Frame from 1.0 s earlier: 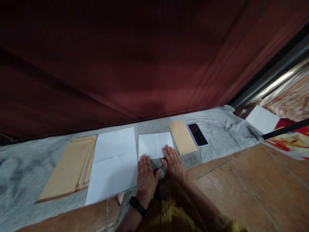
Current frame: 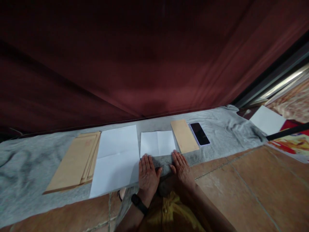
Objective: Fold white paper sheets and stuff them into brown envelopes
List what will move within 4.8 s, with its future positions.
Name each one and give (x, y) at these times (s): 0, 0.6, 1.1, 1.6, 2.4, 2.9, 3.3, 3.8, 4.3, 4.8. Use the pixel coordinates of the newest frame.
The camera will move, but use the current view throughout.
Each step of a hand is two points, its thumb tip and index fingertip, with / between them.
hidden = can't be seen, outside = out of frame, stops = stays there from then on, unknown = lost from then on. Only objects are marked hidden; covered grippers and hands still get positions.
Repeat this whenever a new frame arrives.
folded white paper sheet: (158, 143) (158, 143) (158, 142) (159, 141) (159, 149) stops
left hand: (159, 168)/(149, 157) (152, 164)/(147, 157) (147, 165)/(147, 158) (145, 163)/(146, 152) (147, 153)/(147, 150) (148, 159)/(146, 150) (165, 162)/(164, 150) (158, 163)/(153, 151) (162, 171)/(161, 157) (159, 176)/(161, 163)
right hand: (171, 166)/(172, 154) (159, 160)/(157, 150) (158, 157)/(155, 150) (157, 156)/(154, 150) unknown

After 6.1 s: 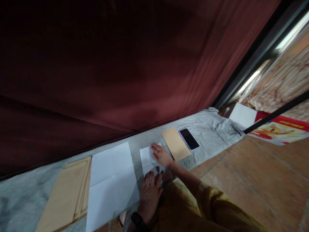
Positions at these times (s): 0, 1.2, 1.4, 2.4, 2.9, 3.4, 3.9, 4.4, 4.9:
folded white paper sheet: (154, 162) (154, 164) (154, 164) (156, 170) (155, 170) (154, 164) stops
left hand: (157, 186)/(161, 172) (166, 189)/(171, 179) (156, 186)/(157, 174) (148, 181)/(146, 175) (143, 179)/(143, 177) (144, 178)/(144, 176) (143, 172)/(144, 176) stops
right hand: (154, 155)/(151, 149) (159, 156)/(156, 149) (167, 168)/(163, 160) (172, 173)/(170, 170) (170, 171)/(166, 170) (168, 166)/(167, 168) (168, 164)/(168, 166) (168, 165)/(168, 164) (168, 166)/(165, 159)

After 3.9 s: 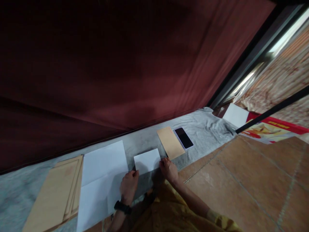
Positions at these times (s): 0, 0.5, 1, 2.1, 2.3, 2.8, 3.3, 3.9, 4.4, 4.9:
left hand: (137, 171)/(138, 175) (137, 170)/(138, 177) (138, 170)/(138, 176) (155, 183)/(157, 169) (155, 183)/(156, 170) (157, 184)/(157, 170) (157, 185)/(153, 169) (152, 186)/(143, 174) (158, 182)/(153, 168) (155, 184)/(149, 170)
right hand: (162, 163)/(162, 164) (162, 163)/(162, 162) (162, 165)/(159, 157) (161, 164)/(160, 157) (162, 164)/(160, 157) (156, 170)/(152, 162) (154, 169)/(150, 162) (156, 166)/(153, 157) (156, 165)/(153, 157) (153, 165)/(150, 158)

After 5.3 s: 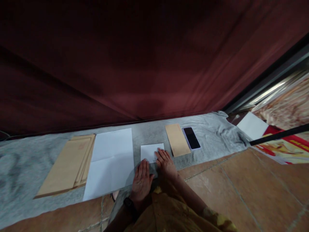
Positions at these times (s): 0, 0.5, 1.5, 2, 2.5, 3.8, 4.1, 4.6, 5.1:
folded white paper sheet: (153, 153) (152, 153) (155, 154) (152, 154) (151, 153) (150, 153) (151, 152) (149, 144) (153, 158)
left hand: (151, 174)/(148, 162) (152, 172)/(153, 161) (155, 173)/(155, 161) (159, 174)/(159, 161) (154, 174)/(156, 162) (151, 177)/(155, 162) (151, 177)/(155, 162) (146, 165)/(142, 155) (145, 162)/(143, 158)
right hand: (158, 161)/(155, 153) (160, 151)/(158, 144) (163, 153)/(162, 155) (158, 144)/(155, 145) (154, 161)/(152, 154) (161, 156)/(160, 148) (162, 148)/(161, 144) (163, 145)/(162, 144) (168, 160)/(163, 161)

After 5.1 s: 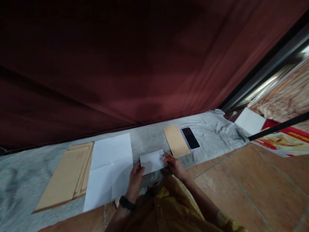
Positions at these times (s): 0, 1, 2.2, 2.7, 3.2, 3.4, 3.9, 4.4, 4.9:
folded white paper sheet: (154, 162) (157, 172) (159, 150) (159, 158) (158, 167) (158, 167) (158, 167) (156, 168) (160, 164)
brown envelope: (64, 177) (64, 177) (64, 177) (64, 177) (69, 177) (72, 176) (60, 182) (41, 193) (120, 169)
left hand: (145, 166)/(143, 163) (147, 164)/(146, 162) (100, 192)/(91, 189) unknown
right hand: (169, 162)/(164, 164) (165, 157)/(162, 157) (163, 140)/(159, 139) (164, 146)/(160, 146) (164, 153)/(161, 152) (164, 154)/(161, 152) (164, 154)/(160, 152) (157, 157)/(154, 154) (140, 163)/(141, 166)

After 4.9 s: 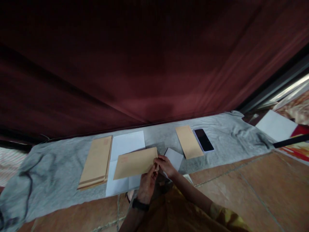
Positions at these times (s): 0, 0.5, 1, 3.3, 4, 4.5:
brown envelope: (137, 162) (140, 165) (142, 165) (144, 165) (139, 163) (136, 163)
left hand: (156, 166)/(154, 165) (153, 176)/(149, 152) (153, 178)/(152, 152) (148, 174)/(158, 157) (144, 168)/(150, 151) (142, 167)/(147, 150)

